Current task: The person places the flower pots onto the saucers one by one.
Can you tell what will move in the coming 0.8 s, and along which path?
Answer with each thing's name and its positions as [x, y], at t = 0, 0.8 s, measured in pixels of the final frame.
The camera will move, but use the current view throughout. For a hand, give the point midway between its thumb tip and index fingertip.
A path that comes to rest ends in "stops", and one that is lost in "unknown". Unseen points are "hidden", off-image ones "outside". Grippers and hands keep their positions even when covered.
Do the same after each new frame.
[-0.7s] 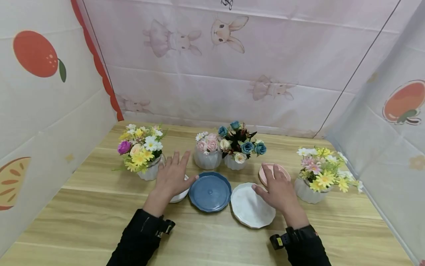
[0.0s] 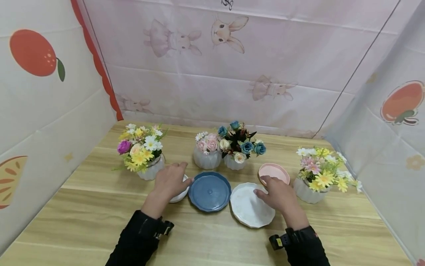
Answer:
left hand: [187, 172] [173, 177]
right hand: [255, 184] [224, 194]

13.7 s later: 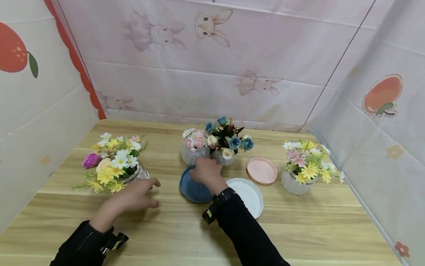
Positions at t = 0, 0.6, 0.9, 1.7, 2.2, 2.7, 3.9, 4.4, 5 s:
blue saucer: [199, 185] [199, 185] [199, 185] [199, 184] [199, 184] [199, 183] [189, 180] [177, 182] [177, 183]
left hand: [159, 195] [172, 187] [175, 181] [179, 182] [179, 182] [179, 181] [168, 176] [155, 183] [155, 183]
right hand: [191, 171] [200, 167] [205, 154] [193, 155] [194, 154] [199, 153] [198, 157] [198, 157] [194, 153]

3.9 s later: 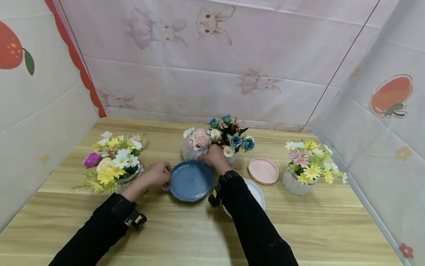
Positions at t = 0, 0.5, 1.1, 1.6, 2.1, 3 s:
blue saucer: [191, 180] [178, 181] stops
left hand: [169, 176] [155, 182] stops
right hand: [199, 156] [199, 156] [195, 152] [195, 152] [197, 150] [198, 147]

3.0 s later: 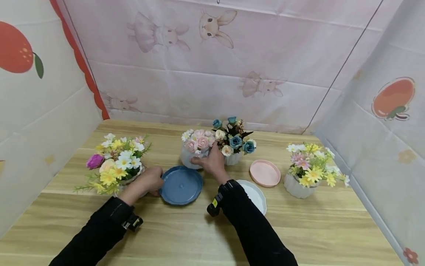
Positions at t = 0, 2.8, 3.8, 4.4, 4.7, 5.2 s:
blue saucer: [181, 185] hidden [180, 168] [179, 165] stops
pot of pale pink roses: [197, 149] [181, 171] [180, 157] stops
right hand: [199, 149] [185, 171] [185, 156] stops

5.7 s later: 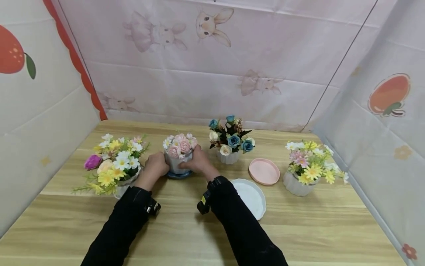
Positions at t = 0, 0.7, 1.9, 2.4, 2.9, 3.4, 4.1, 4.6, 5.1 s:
left hand: [162, 165] [165, 170] [186, 181] [200, 185] [214, 188] [219, 192] [221, 196] [220, 195] [219, 192]
right hand: [183, 156] [193, 168] [217, 168] [234, 163] [238, 154] [232, 151] stops

